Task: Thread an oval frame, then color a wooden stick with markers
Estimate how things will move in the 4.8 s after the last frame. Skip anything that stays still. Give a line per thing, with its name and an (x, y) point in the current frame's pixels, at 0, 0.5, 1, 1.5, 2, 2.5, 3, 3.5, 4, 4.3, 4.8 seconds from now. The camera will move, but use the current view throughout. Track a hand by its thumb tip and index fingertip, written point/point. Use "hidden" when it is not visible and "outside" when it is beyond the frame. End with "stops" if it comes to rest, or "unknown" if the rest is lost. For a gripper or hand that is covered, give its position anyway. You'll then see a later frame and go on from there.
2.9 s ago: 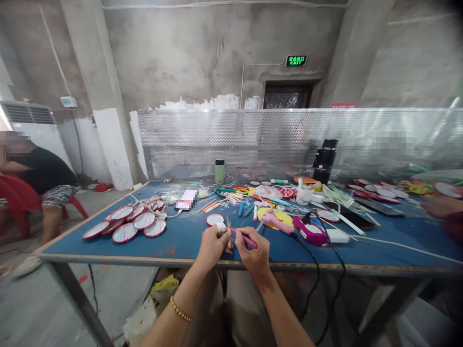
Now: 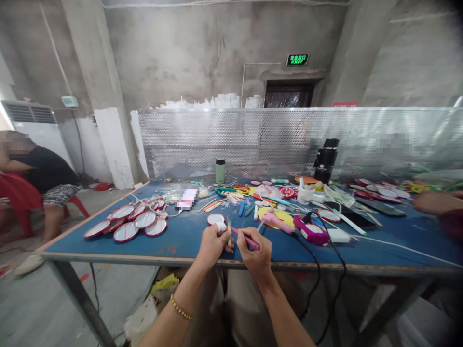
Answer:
pink marker: (247, 239) (246, 238) (246, 238) (246, 238) (247, 238) (247, 238) (249, 238) (265, 242) (246, 209) stops
right hand: (240, 232)/(237, 237) (238, 232)/(235, 236) (238, 232)/(236, 236) (239, 233)/(236, 236) (240, 232)/(237, 236) (240, 232)/(237, 236) (242, 231)/(239, 236) (256, 240)/(252, 232) (245, 208)/(243, 210) (242, 213)/(245, 213) (251, 203)/(251, 195)

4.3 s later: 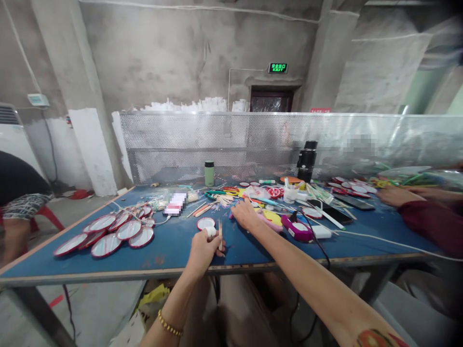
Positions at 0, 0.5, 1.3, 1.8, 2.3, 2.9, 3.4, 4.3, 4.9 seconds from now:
teal marker: hidden hidden hidden (258, 226) (250, 227) (246, 231) (242, 237) stops
right hand: (232, 215)/(235, 214) (240, 204)/(240, 197) (238, 209)/(235, 211) (249, 221)/(251, 221) (249, 220)/(245, 225) (243, 226)/(240, 229) (236, 234)/(231, 234) stops

